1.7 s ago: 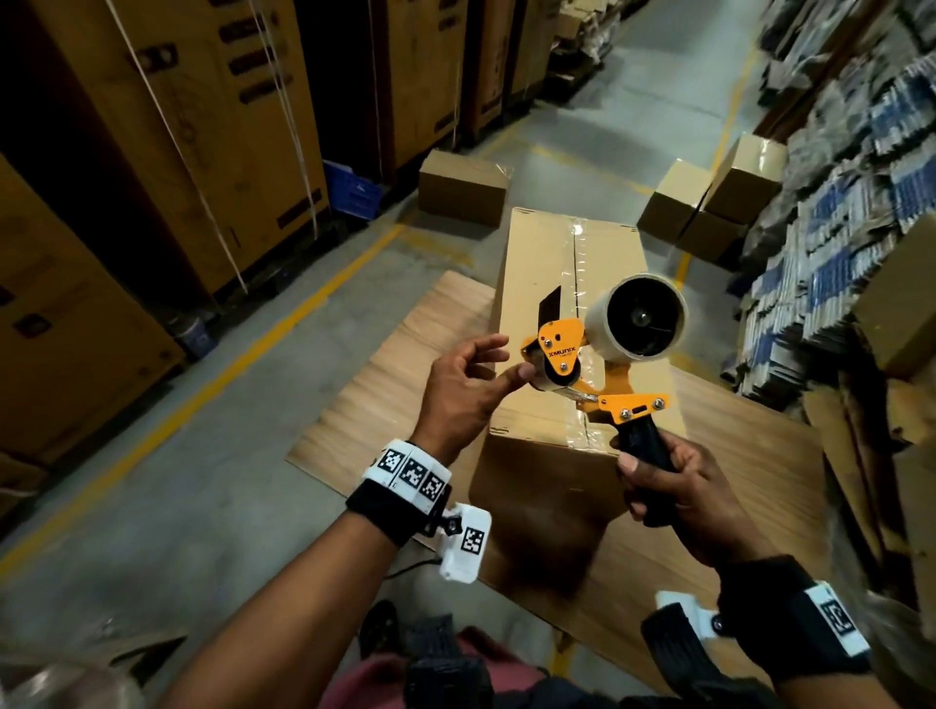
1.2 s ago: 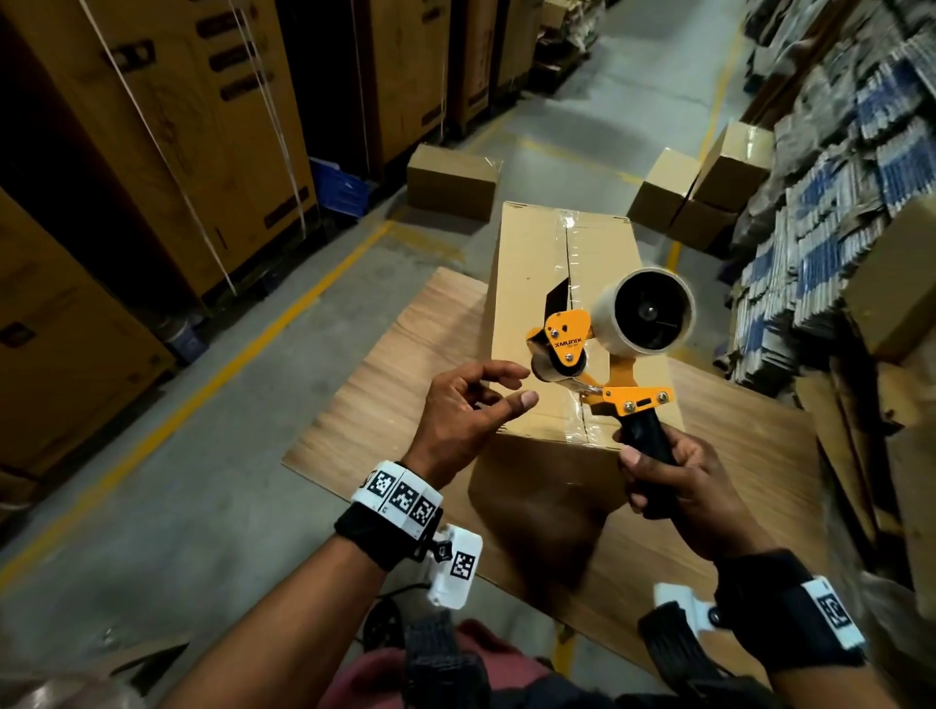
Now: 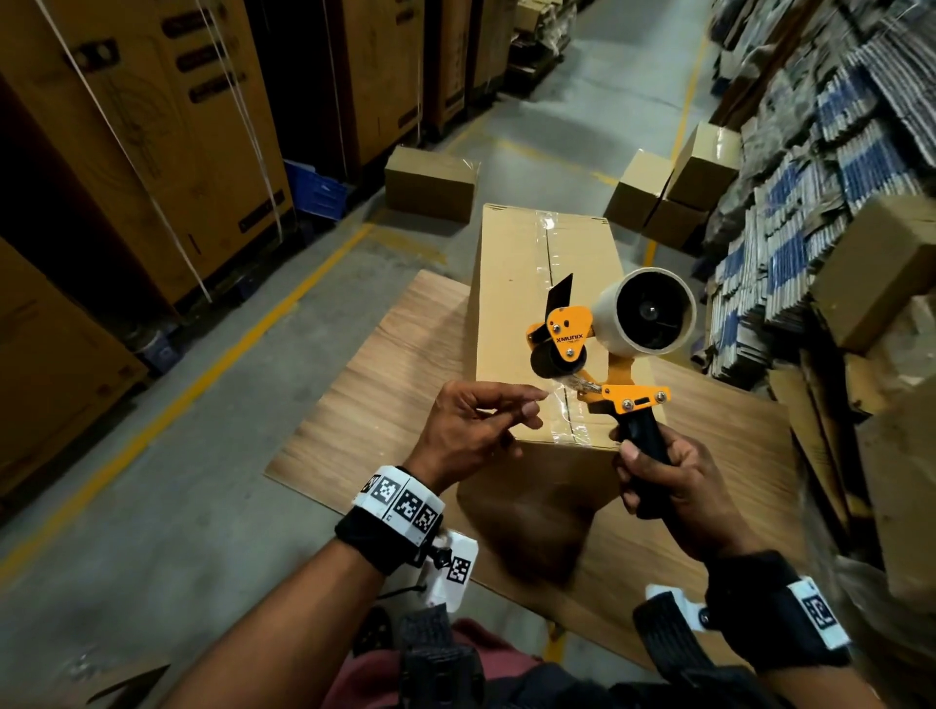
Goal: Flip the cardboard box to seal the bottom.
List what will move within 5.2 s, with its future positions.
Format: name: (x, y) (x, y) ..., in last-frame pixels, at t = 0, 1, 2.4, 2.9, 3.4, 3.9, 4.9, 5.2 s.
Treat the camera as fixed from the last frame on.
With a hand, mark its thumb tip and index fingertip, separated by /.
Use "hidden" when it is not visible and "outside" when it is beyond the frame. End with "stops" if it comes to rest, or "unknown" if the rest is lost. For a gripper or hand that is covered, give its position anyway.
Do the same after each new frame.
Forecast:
long taped cardboard box: (538, 322) (538, 322) (538, 322) (538, 322) (538, 322) (538, 322) (598, 353) (611, 351)
orange tape dispenser gun: (617, 363) (625, 382) (585, 410) (583, 412) (580, 403) (589, 409) (691, 416) (698, 426)
left hand: (529, 409)/(537, 394) (532, 436)/(536, 425) (447, 426)/(429, 393) (464, 424)/(443, 409) (470, 437)/(454, 433) (490, 455)/(495, 418) (537, 477)/(495, 413) (643, 502)/(605, 420)
right hand: (623, 447)/(615, 440) (633, 474)/(638, 458) (643, 460)/(633, 439) (638, 458)/(634, 441) (637, 451)/(630, 432) (652, 450)/(641, 426) (744, 471)/(721, 433) (742, 478)/(728, 443)

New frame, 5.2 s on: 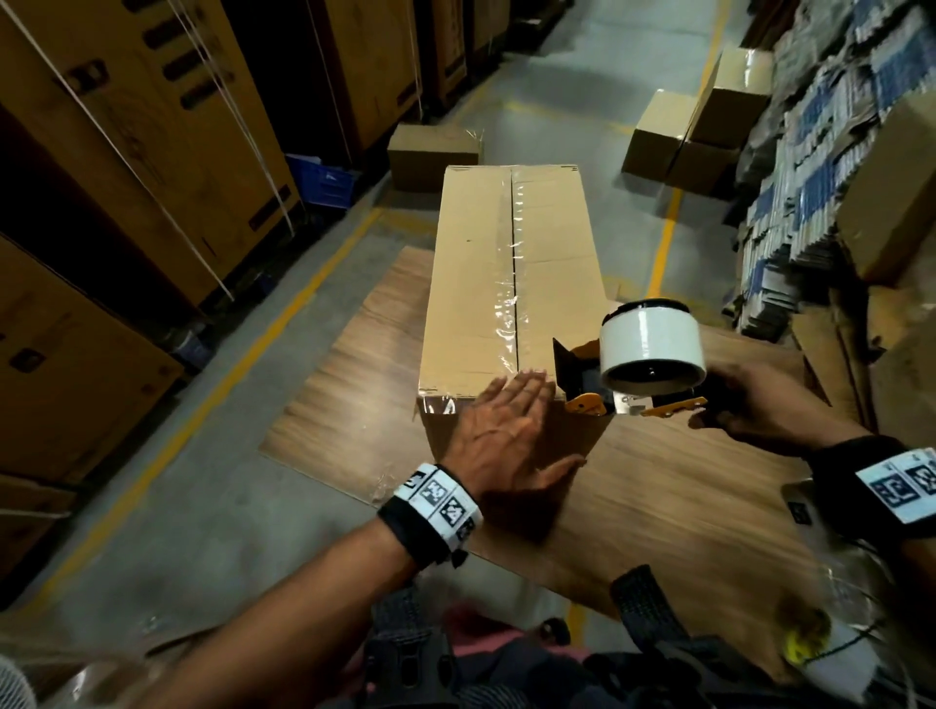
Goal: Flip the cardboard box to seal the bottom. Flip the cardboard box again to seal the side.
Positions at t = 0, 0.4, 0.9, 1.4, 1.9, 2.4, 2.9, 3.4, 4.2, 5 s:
long taped cardboard box: (512, 300) (517, 301) (528, 303) (535, 308) (537, 309) (565, 313) (621, 337) (586, 337) (528, 291) (520, 286)
orange tape dispenser gun: (646, 374) (633, 383) (724, 374) (679, 407) (651, 484) (667, 462) (692, 458) (707, 476) stops
left hand: (579, 455)/(548, 375) (581, 458)/(552, 382) (585, 451)/(551, 384) (587, 446)/(552, 384) (593, 446)/(553, 385) (626, 446)/(581, 380) (685, 418)/(649, 395) (558, 393)/(551, 382) (474, 332)/(487, 339) (461, 328)/(471, 324)
right hand: (700, 426)/(679, 389) (697, 417)/(683, 385) (801, 413)/(778, 375) (764, 449)/(729, 429) (746, 496)/(731, 494) (710, 523)/(712, 522) (703, 480)/(737, 451) (684, 421)/(691, 396) (648, 332)/(646, 344) (572, 348)/(615, 297)

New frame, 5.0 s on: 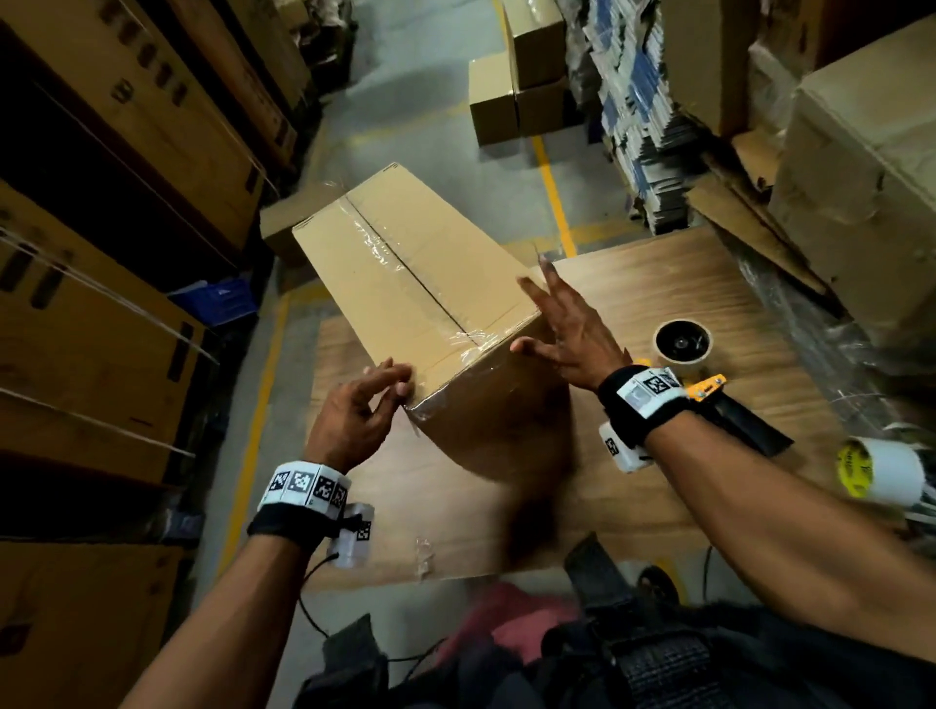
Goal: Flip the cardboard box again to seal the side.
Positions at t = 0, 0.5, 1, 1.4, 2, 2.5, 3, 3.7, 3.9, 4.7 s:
long taped cardboard box: (436, 310) (418, 306) (407, 311) (405, 307) (401, 308) (406, 328) (405, 332) (389, 340) (374, 351) (336, 368)
left hand: (402, 381)/(410, 371) (412, 420)/(416, 370) (412, 427)/(414, 378) (418, 409)/(414, 380) (399, 419)/(405, 392) (416, 415)/(416, 395) (439, 412)/(443, 391) (406, 418)/(413, 405) (411, 434)/(405, 401) (261, 483)/(275, 442)
right hand: (512, 340)/(524, 273) (486, 373)/(492, 291) (444, 415)/(436, 337) (461, 417)/(430, 346) (420, 413)/(414, 356) (512, 385)/(510, 323) (522, 381)/(503, 346) (500, 407)/(488, 372) (473, 437)/(454, 409) (449, 358)/(434, 314)

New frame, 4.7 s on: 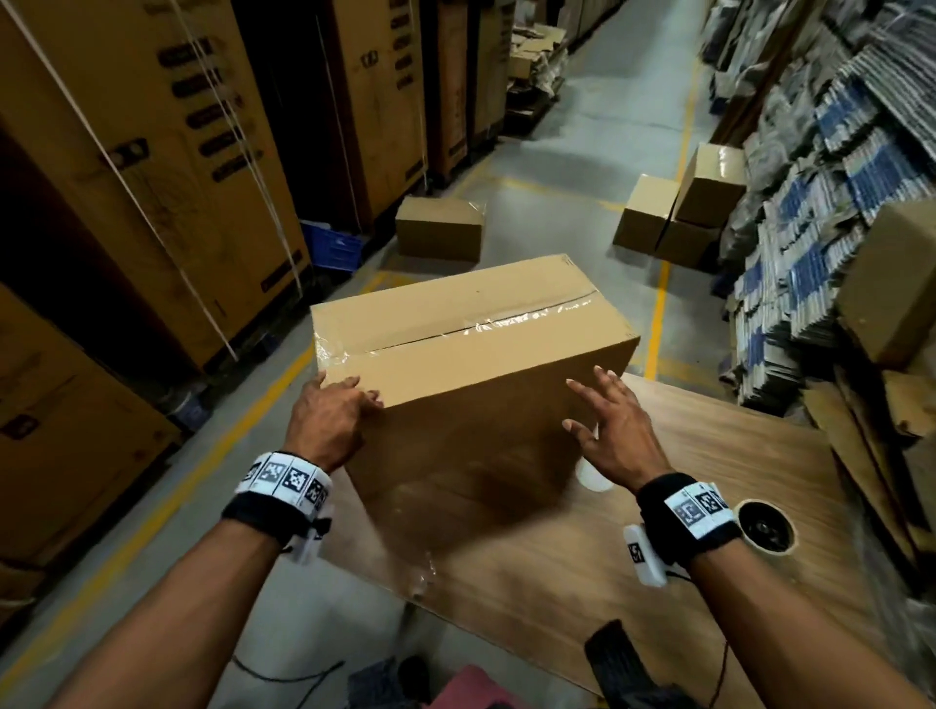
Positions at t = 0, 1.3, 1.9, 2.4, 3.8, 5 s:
long taped cardboard box: (471, 373) (407, 409) (478, 386) (514, 369) stops
orange tape dispenser gun: (763, 534) (763, 534) (763, 534) (778, 558) (811, 485) (736, 470)
left hand: (354, 431)/(381, 403) (573, 506)/(513, 425) (499, 501)/(510, 464) (635, 544)/(627, 526) (631, 534)/(617, 504) (606, 485)/(618, 497)
right hand: (567, 420)/(573, 375) (615, 427)/(584, 390) (597, 468)/(597, 433) (736, 608)/(762, 575) (746, 564)/(749, 518) (708, 543)/(717, 492)

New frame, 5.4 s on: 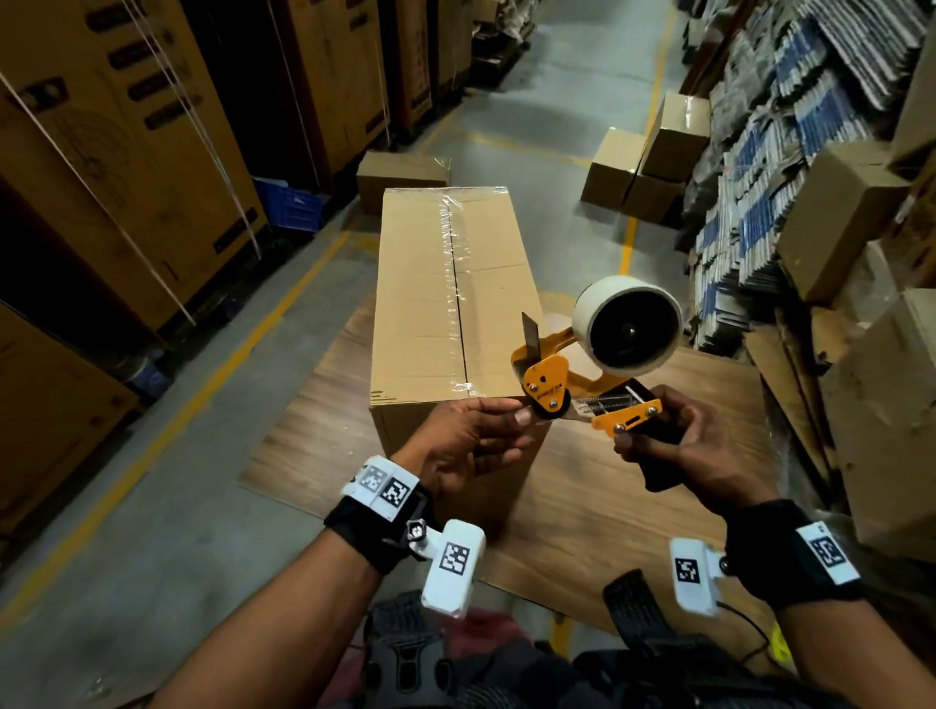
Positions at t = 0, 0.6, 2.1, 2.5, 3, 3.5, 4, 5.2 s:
orange tape dispenser gun: (607, 374) (549, 367) (449, 366) (428, 363) (426, 365) (442, 367) (444, 372) (592, 359)
left hand: (524, 422)/(523, 409) (387, 393)/(387, 389) (369, 432)/(357, 414) (420, 377)/(403, 303) (419, 358)/(409, 300) (399, 389)/(359, 306) (401, 449)/(347, 370) (421, 433)/(399, 390)
right hand: (621, 446)/(629, 417) (581, 416)/(589, 380) (505, 398)/(512, 369) (506, 397)/(513, 370) (504, 403)/(513, 369) (507, 401)/(513, 371) (507, 404)/(515, 372) (638, 393)/(646, 365)

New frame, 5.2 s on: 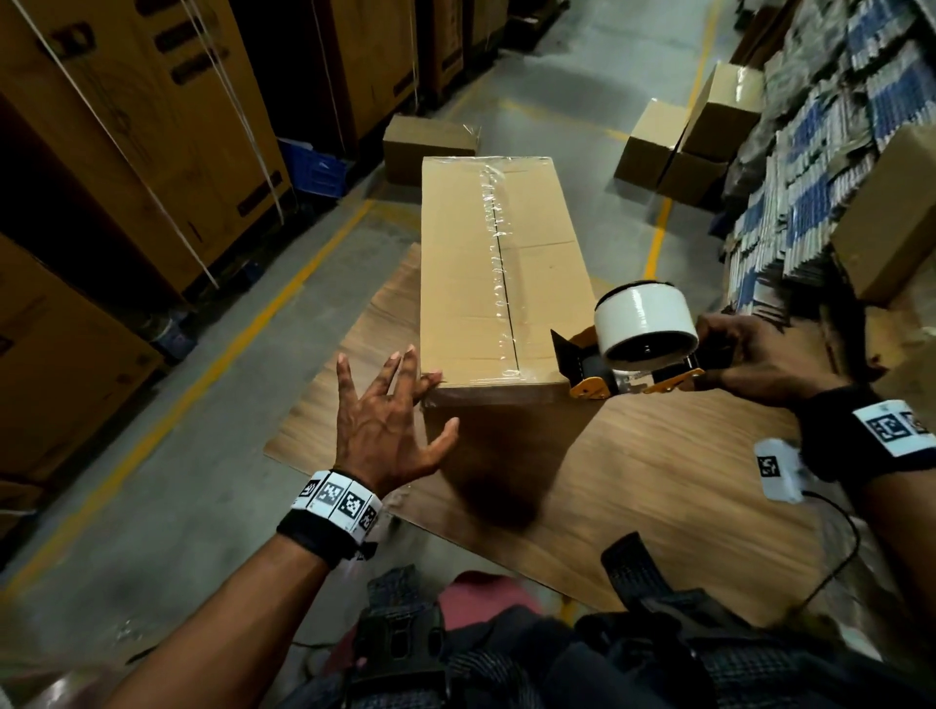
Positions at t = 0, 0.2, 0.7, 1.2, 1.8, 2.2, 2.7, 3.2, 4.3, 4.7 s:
long taped cardboard box: (505, 292) (508, 295) (493, 299) (486, 301) (494, 297) (497, 298) (500, 297) (503, 299) (529, 316) (539, 314)
orange tape dispenser gun: (641, 354) (650, 356) (625, 355) (608, 358) (695, 364) (666, 396) (651, 389) (654, 382) (682, 475) (711, 454)
left hand: (455, 420)/(433, 372) (462, 422)/(433, 374) (505, 429)/(466, 372) (567, 438)/(533, 366) (569, 440)/(539, 366) (573, 441)/(537, 367) (577, 440)/(538, 368) (577, 441)/(540, 371) (621, 445)/(575, 384) (622, 432)/(582, 384)
right hand: (685, 391)/(697, 362) (691, 391)/(691, 357) (655, 403)/(661, 362) (649, 406)/(636, 383) (740, 416)/(733, 401) (715, 438)/(695, 420) (698, 435)/(679, 419) (711, 429)/(695, 420) (695, 526)/(714, 520) (608, 385)/(591, 388)

